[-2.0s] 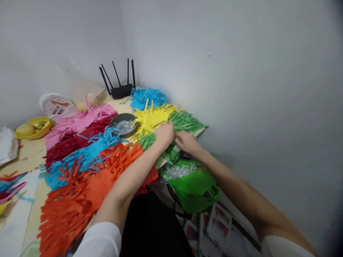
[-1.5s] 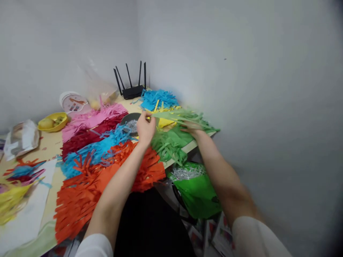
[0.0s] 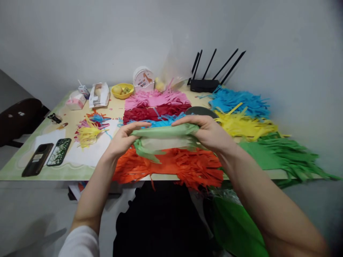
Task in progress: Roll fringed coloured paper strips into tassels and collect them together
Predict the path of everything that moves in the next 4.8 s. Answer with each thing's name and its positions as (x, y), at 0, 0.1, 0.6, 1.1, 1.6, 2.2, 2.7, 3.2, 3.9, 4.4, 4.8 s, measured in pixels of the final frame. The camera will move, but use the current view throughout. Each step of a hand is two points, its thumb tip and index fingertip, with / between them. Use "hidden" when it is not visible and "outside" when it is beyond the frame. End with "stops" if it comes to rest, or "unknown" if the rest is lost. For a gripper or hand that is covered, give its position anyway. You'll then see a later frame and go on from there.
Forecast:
green fringed paper strip: (164, 133) (165, 133) (166, 137) (167, 139) (165, 135) (168, 136) (167, 139) (167, 137) (167, 137) (164, 138) (163, 140)
left hand: (143, 136)/(149, 128) (142, 139)/(150, 133) (155, 143)/(153, 143) (156, 144)/(149, 148) (147, 140)/(148, 143) (153, 144)/(152, 137) (157, 143)/(154, 150) (151, 142)/(152, 143) (153, 141)/(154, 139) (149, 145)/(152, 148) (158, 146)/(159, 148)
right hand: (178, 131)/(171, 129) (180, 133)/(176, 134) (194, 137)/(184, 146) (174, 142)/(179, 146) (183, 141)/(179, 143) (181, 138)/(173, 131) (181, 140)/(177, 140) (181, 142)/(177, 142) (178, 139)/(176, 139) (178, 143)/(173, 145) (178, 149)/(167, 146)

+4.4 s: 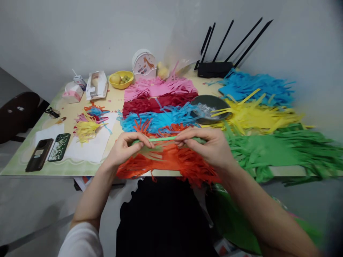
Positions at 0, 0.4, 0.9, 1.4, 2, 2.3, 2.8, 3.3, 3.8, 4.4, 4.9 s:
green fringed paper strip: (163, 139) (163, 143) (157, 137) (164, 122) (151, 139) (153, 143) (161, 149) (158, 152) (155, 170) (154, 175) (155, 169)
small clear plastic fastener: hidden hidden hidden hidden hidden (209, 102) (174, 133) (168, 141) (165, 146) (162, 151) (164, 149)
left hand: (147, 143)/(151, 146) (158, 143)/(160, 146) (151, 136)/(158, 135) (154, 120)/(156, 119) (143, 123)/(145, 126) (148, 127)/(152, 133) (167, 137)/(168, 139) (166, 145)/(168, 147) (168, 147)/(164, 151) (166, 152)/(161, 156) (163, 150)/(163, 153)
right hand: (181, 140)/(175, 143) (180, 147)/(168, 145) (158, 140)/(157, 142) (160, 124)/(157, 123) (197, 107)/(200, 104) (210, 103)/(206, 104) (180, 132)/(179, 129) (171, 142)/(170, 140) (169, 150)/(161, 149) (164, 155)/(164, 159) (167, 150)/(162, 150)

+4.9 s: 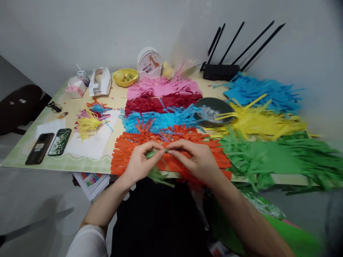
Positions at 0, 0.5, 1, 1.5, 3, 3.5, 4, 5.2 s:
green fringed paper strip: (156, 170) (160, 172) (162, 172) (161, 166) (81, 142) (79, 145) (72, 157) (84, 135)
left hand: (165, 151)/(165, 154) (163, 150)/(166, 150) (167, 152)/(163, 151) (164, 148)/(164, 147) (73, 134)/(66, 141) (67, 151)/(65, 152) (70, 143)/(71, 142) (119, 125)/(119, 124)
right hand: (169, 151)/(164, 150) (166, 150)/(165, 147) (165, 150)/(164, 149) (169, 145)/(167, 145) (172, 151)/(171, 151) (175, 157)/(173, 157) (174, 164)/(172, 164) (173, 170)/(170, 164)

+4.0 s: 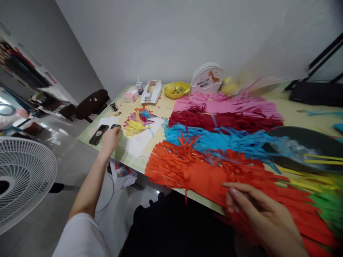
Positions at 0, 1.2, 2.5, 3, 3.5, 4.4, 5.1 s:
green fringed paper strip: (121, 144) (142, 129) stops
orange fringed paper strip: (206, 178) (206, 178) (151, 131) (201, 135) (240, 141) (232, 156) (241, 162)
left hand: (121, 133)/(122, 132) (166, 129)/(165, 128) (146, 131)/(147, 129) (190, 115)/(189, 112) (215, 135)/(224, 136) (203, 152)/(224, 138) (235, 166)/(219, 164)
right hand: (226, 189)/(221, 188) (217, 197)/(214, 188) (230, 173)/(241, 156) (240, 181)/(265, 161) (275, 142)/(256, 135) (293, 161)/(266, 163) (300, 174)/(261, 172)

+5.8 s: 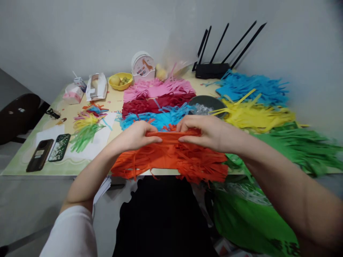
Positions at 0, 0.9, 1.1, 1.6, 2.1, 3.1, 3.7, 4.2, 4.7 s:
orange fringed paper strip: (169, 138) (167, 135) (168, 133) (166, 137) (168, 137) (166, 137) (163, 138) (164, 133) (164, 128)
left hand: (165, 141)/(149, 144) (156, 135)/(157, 136) (151, 134)/(156, 132) (155, 138)/(158, 137) (161, 139)/(160, 143) (158, 139)/(161, 141) (152, 141)/(158, 142) (160, 135)/(156, 141) (149, 129)/(148, 132)
right hand: (179, 138)/(185, 139) (181, 133)/(176, 133) (185, 134)/(177, 133) (191, 144)/(175, 146) (178, 138)/(173, 140) (177, 138)/(174, 138) (178, 136)/(171, 138) (182, 135)/(170, 131) (202, 122)/(195, 111)

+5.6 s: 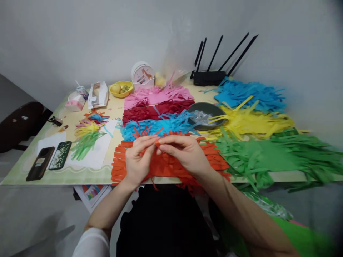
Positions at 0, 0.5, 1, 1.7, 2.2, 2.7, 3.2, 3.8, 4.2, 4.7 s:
orange fringed paper strip: (156, 144) (146, 153) (162, 167) (164, 173) (159, 174) (162, 182) (160, 184) (159, 180) (157, 183) (157, 183)
small clear plastic fastener: hidden hidden hidden hidden (203, 113) (176, 155) (165, 160) (162, 163) (161, 166) (157, 167)
left hand: (155, 145)/(160, 141) (130, 141)/(134, 140) (158, 155)/(161, 156) (156, 158)/(159, 161) (154, 157)/(157, 162) (162, 162)/(162, 163) (160, 163)/(162, 165) (162, 165)/(164, 169) (161, 167)/(162, 169) (158, 169)/(158, 170)
right hand: (158, 148)/(156, 147) (192, 108)/(190, 110) (201, 117)/(201, 117) (202, 119)/(207, 121) (204, 115)/(202, 115) (180, 152)/(179, 152) (166, 161)/(166, 161) (162, 165)/(163, 165) (160, 167)/(162, 167) (158, 170)/(157, 168)

